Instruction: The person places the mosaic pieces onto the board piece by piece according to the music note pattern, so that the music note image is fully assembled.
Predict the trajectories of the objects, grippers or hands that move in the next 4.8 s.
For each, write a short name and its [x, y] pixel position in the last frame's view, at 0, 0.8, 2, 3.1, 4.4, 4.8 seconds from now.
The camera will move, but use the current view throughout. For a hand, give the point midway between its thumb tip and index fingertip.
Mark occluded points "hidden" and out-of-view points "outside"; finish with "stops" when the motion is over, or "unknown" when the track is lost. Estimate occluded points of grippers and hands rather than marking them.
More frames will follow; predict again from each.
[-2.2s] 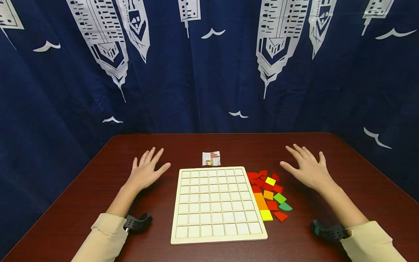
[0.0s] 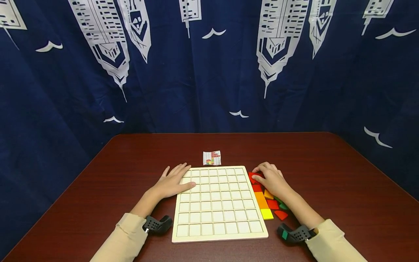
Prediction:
red square tile: [253, 175] [253, 175] [226, 166] [217, 172] stops
right hand: [257, 175] [258, 175] [231, 164] [221, 171] [230, 171] [251, 171]

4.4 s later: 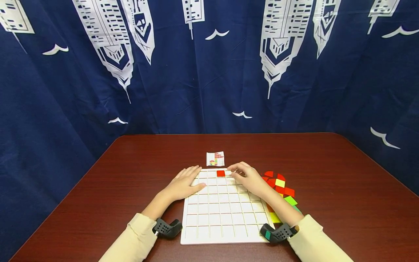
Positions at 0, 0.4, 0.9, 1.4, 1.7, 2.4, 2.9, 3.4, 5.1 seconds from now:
red triangle tile: [260, 182] [260, 182] [260, 182] [260, 180] [260, 179] [260, 179] [260, 178] [257, 173] [228, 172]
right hand: [234, 172] [255, 173] [263, 181] [265, 180] [263, 180] [263, 179] [262, 179] [261, 172] [232, 173]

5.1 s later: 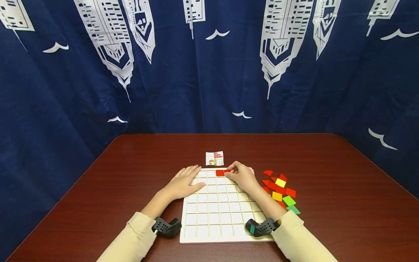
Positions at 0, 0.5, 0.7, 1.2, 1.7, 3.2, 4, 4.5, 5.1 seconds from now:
right hand: [231, 172] [231, 173] [230, 173] [230, 172] [234, 170] [273, 177] [279, 175] [276, 186] [275, 183]

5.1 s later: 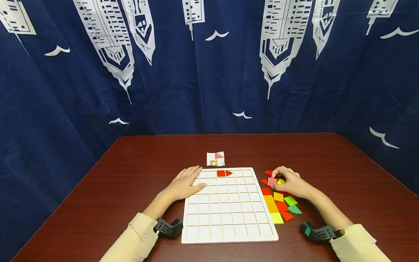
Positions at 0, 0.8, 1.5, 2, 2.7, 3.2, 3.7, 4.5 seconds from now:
red square tile: [272, 181] [270, 176] [252, 173] [249, 169] [235, 168] [224, 172] [222, 178] [221, 180]
right hand: [276, 183] [273, 174] [256, 171] [252, 168] [238, 167] [228, 170] [226, 176] [225, 180]

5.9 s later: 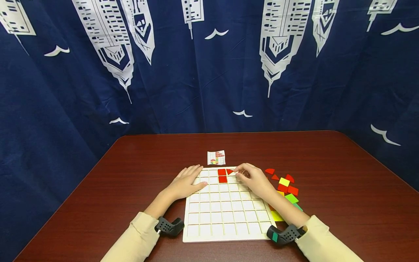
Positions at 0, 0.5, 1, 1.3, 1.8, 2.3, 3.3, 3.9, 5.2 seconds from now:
red triangle tile: [265, 179] [265, 179] [265, 179] [265, 179] [265, 179] [265, 179] [263, 181] [261, 179] [240, 175]
right hand: [239, 174] [255, 174] [269, 177] [275, 179] [278, 178] [270, 179] [265, 182] [265, 180] [245, 175]

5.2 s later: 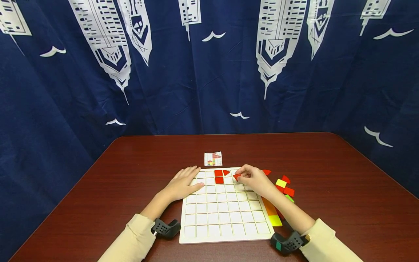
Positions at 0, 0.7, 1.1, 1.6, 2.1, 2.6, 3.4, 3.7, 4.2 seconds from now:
red triangle tile: [237, 176] [229, 177] stops
right hand: [241, 177] [234, 177] [232, 179] [231, 180] [230, 178] [233, 174] [234, 179] [234, 179] [251, 174]

